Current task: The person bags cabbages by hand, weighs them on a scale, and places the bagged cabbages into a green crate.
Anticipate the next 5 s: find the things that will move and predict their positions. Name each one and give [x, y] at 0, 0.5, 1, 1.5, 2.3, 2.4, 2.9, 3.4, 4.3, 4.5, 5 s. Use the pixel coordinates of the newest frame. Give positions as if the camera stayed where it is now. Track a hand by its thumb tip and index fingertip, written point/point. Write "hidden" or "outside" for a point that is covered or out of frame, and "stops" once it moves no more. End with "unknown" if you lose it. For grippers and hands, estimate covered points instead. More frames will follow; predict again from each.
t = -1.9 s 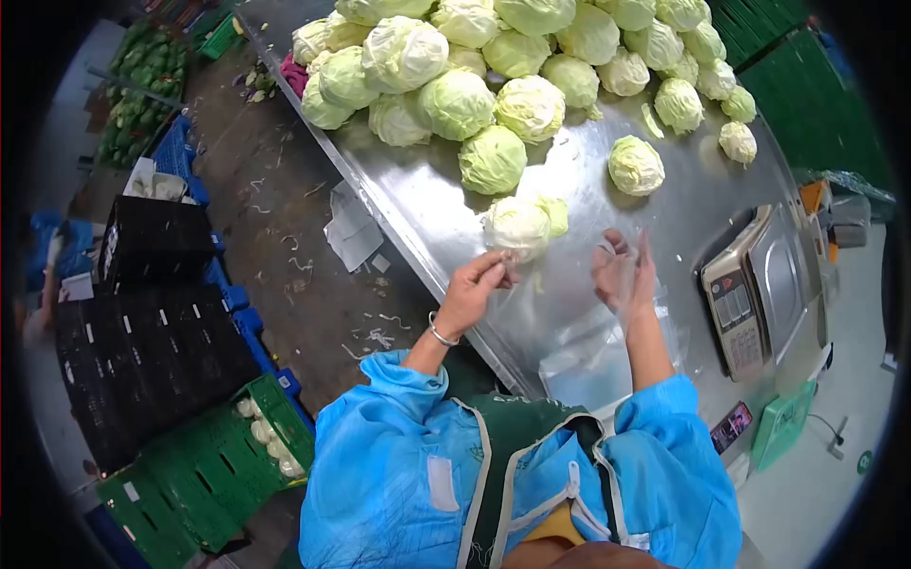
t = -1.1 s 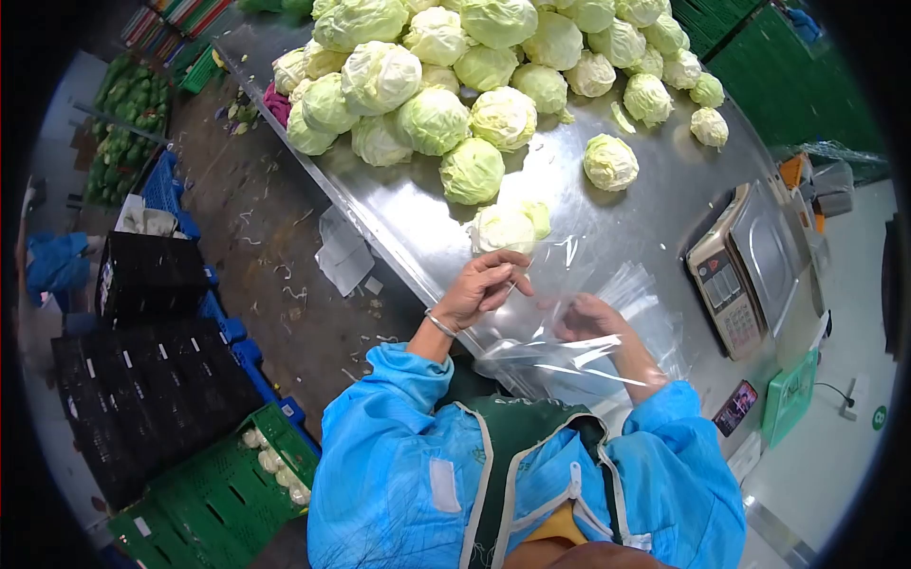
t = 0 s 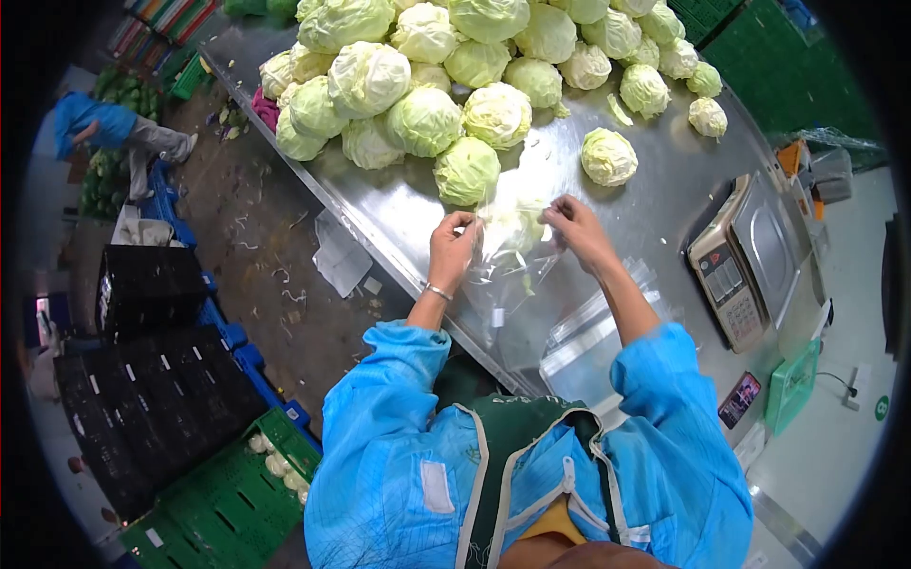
clear plastic bag: [512, 256] [518, 253] [532, 260] [575, 271] [554, 266] [564, 270] [552, 282] [576, 293] [528, 265] stops
pale round cabbage: [507, 233] [516, 234] [527, 243] [568, 251] [545, 268] stops
left hand: [481, 224]/[483, 225] [486, 227]/[485, 221] [480, 198]/[488, 193] [526, 278]/[528, 276] [519, 212]/[532, 155] [447, 129]/[438, 91] [339, 229]/[338, 221] [315, 195]/[316, 188] [341, 144]/[342, 142] [342, 161]/[343, 160] [290, 136]/[286, 130]
right hand: [546, 215]/[547, 216] [543, 218]/[546, 217] [607, 215]/[606, 218] [655, 249]/[656, 244] [620, 301]/[624, 291] [623, 308]/[626, 295] [610, 315]/[599, 311] [698, 295]/[690, 296] [425, 54]/[406, 7] [411, 54]/[401, 5] [417, 53]/[400, 8]

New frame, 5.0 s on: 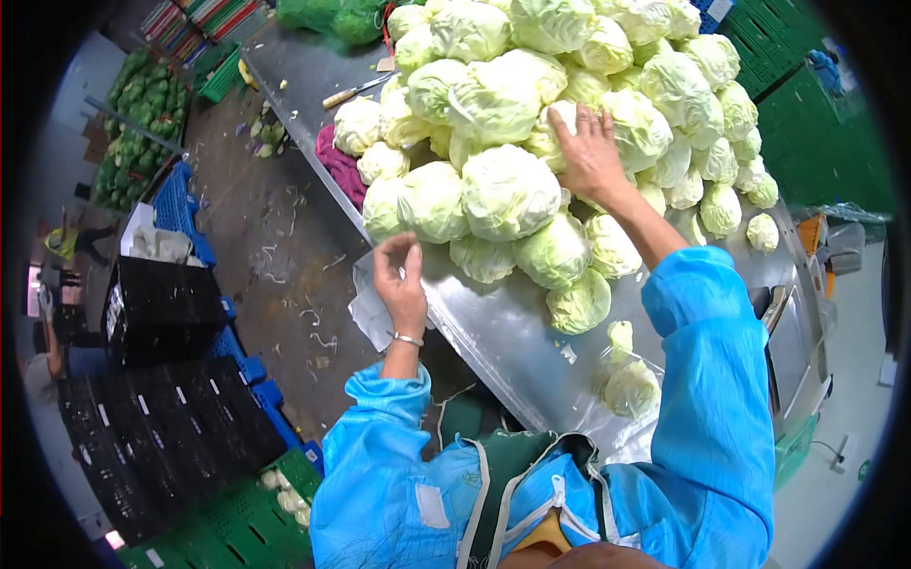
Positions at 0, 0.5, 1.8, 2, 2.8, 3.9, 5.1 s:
clear plastic bag: [619, 395] [619, 395] [619, 395] [619, 395] [619, 395] [619, 395] [646, 429]
small pale cabbage: [763, 232] [763, 232] [763, 232] [763, 232] [763, 232] [742, 443] [682, 446]
oblong light green cabbage: [678, 90] [678, 90] [683, 81] [687, 86] [705, 235] stops
left hand: [414, 248]/[407, 238] [523, 211]/[509, 176] [697, 86]/[656, 47] [702, 103]/[670, 52] [712, 240]/[704, 200] [673, 424]/[681, 402] [685, 479]/[686, 476]
right hand: [559, 168]/[556, 109] [582, 182]/[556, 121] [682, 105]/[715, 101] [687, 114]/[719, 107] [718, 253]/[724, 238] [758, 460]/[755, 439] [714, 454]/[701, 436]

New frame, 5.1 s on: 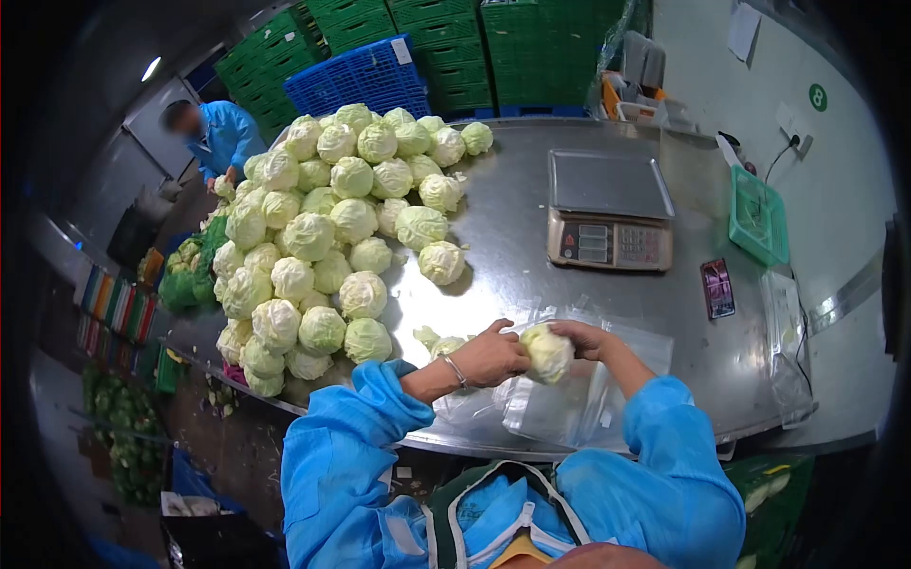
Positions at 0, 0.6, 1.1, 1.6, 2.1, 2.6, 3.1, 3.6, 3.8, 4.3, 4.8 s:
clear plastic bag: [477, 373] [488, 372] [473, 389] [444, 363] [446, 324] [461, 366] [471, 385] [466, 384] stops
pale round cabbage: [450, 350] [450, 350] [450, 350] [449, 352] [473, 323] [473, 326] stops
small pale cabbage: [545, 353] [486, 393] [480, 403] [424, 378] [427, 333] [437, 355] [447, 372] stops
left hand: [518, 372]/[517, 369] [484, 396]/[485, 395] [480, 425]/[506, 432] [395, 386]/[402, 412] [372, 305]/[381, 319] [408, 396]/[416, 409] [428, 428]/[436, 440] [426, 430]/[431, 441] [430, 436]/[435, 447] stops
right hand: [550, 326]/[537, 329] [510, 356]/[516, 321] [485, 364]/[485, 355] [469, 323]/[479, 333] [471, 281]/[485, 292] [506, 361]/[515, 375] [477, 455]/[473, 445] [485, 431]/[483, 419] [465, 408]/[474, 389] [468, 345]/[494, 336] [467, 418]/[477, 414]

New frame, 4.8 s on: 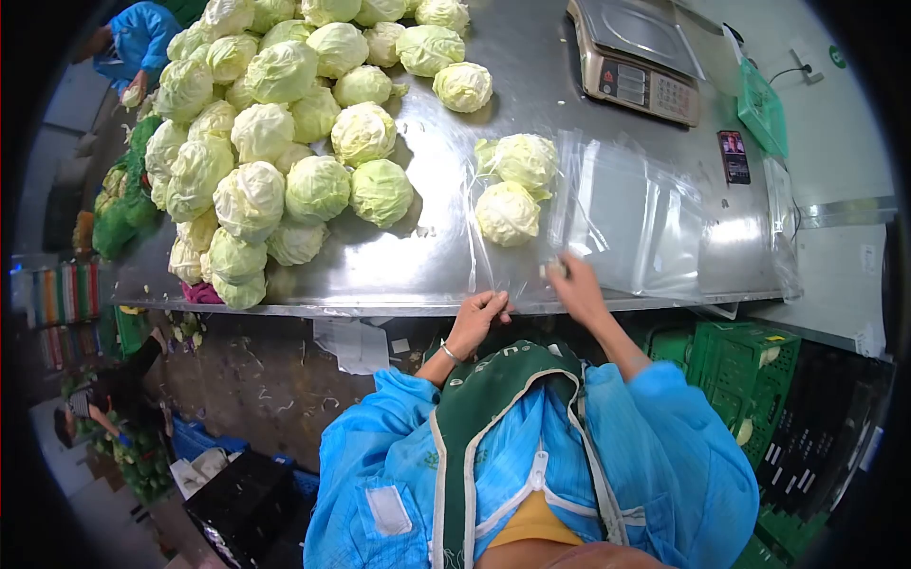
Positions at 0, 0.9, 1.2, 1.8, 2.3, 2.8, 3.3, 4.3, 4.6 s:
left hand: [504, 295]/[509, 310] [506, 295]/[511, 308] [508, 292]/[513, 306] [497, 295]/[502, 297] [498, 289]/[500, 297] [482, 286]/[491, 291] [483, 282]/[486, 287] [486, 281]/[488, 289] [474, 283]/[478, 288]
right hand: [549, 267]/[555, 262] [541, 201]/[552, 183] [535, 198]/[537, 197] [512, 278]/[504, 277] [542, 228]/[545, 223] [507, 284]/[494, 273] [630, 380]/[624, 369] [581, 229]/[584, 247] [599, 212]/[601, 236]

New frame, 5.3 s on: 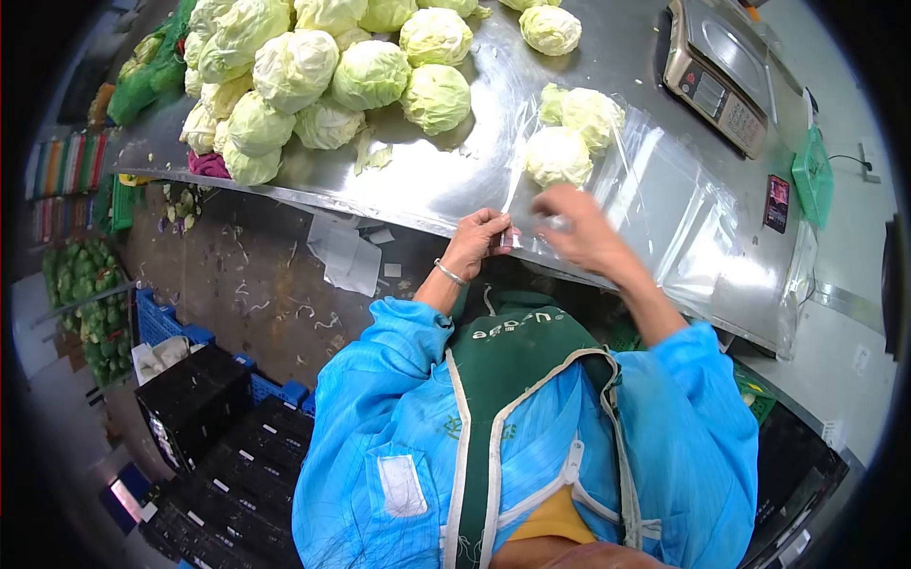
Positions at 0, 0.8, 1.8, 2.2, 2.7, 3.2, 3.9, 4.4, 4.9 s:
clear plastic bag: [562, 168] [563, 174] [578, 165] [587, 160] [582, 144] [576, 143] [586, 128] [585, 128] [574, 126]
pale round cabbage: [589, 119] [589, 119] [589, 119] [589, 119] [595, 124] [590, 122] [591, 118] [576, 107] [580, 113]
small pale cabbage: [557, 158] [557, 158] [557, 158] [557, 158] [556, 160] [552, 159] [556, 158] [575, 158] [556, 152]
left hand: [506, 215]/[507, 222] [509, 218]/[509, 227] [523, 211]/[524, 207] [522, 209]/[525, 206] [512, 154]/[515, 168] [513, 158]/[502, 152] [602, 176]/[613, 157] [578, 145]/[590, 127] [546, 118]/[552, 109]
right hand: [539, 231]/[539, 211] [680, 361]/[680, 364] [645, 183]/[644, 190] [651, 207]/[639, 178] [635, 141]/[625, 162] [624, 129]/[615, 149] [623, 130]/[612, 149] [592, 89]/[598, 80] [599, 76]/[595, 89]

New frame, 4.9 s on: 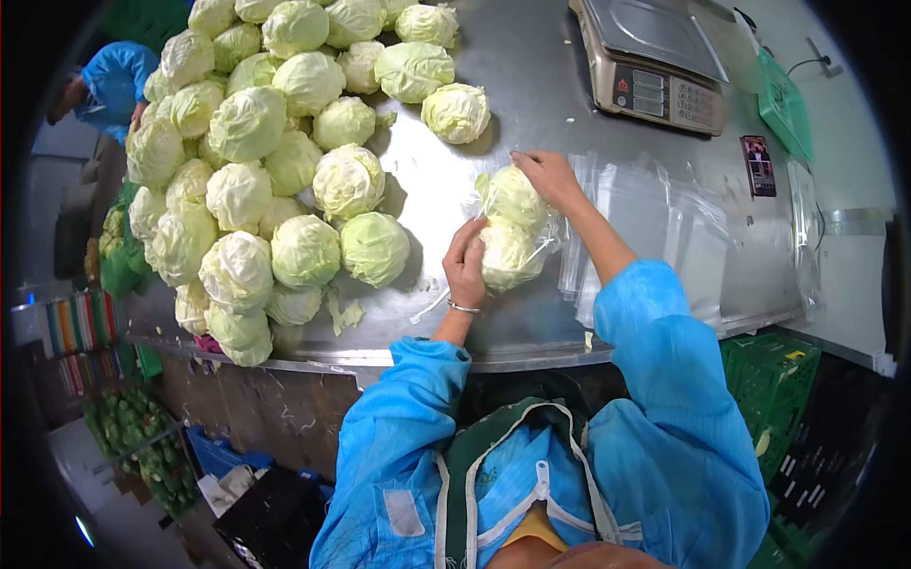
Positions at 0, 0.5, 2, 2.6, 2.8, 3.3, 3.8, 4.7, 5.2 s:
clear plastic bag: [512, 228] [555, 344] [747, 453] [738, 459] [743, 459] hidden hidden hidden hidden
pale round cabbage: [518, 196] [582, 372] [742, 466] [737, 471] [741, 471] hidden hidden hidden hidden
small pale cabbage: [507, 255] [520, 318] [751, 438] [740, 448] [744, 449] hidden hidden hidden hidden
clear plastic bag: hidden hidden hidden hidden hidden [745, 301] [720, 286] [707, 268] [718, 254]
left hand: [478, 240]/[483, 221] [497, 259]/[527, 269] [764, 430]/[756, 414] [746, 444]/[743, 434] [741, 443]/[739, 426] [760, 304]/[755, 296] [664, 283]/[659, 259] [651, 259]/[654, 252] [703, 239]/[709, 227]
right hand: [518, 155]/[523, 164] [604, 338]/[579, 372] [753, 470]/[748, 463] [741, 475]/[741, 474] [756, 469]/[758, 468] [798, 405]/[796, 400] [751, 306]/[744, 304] [730, 219]/[721, 219] [710, 229]/[693, 219]

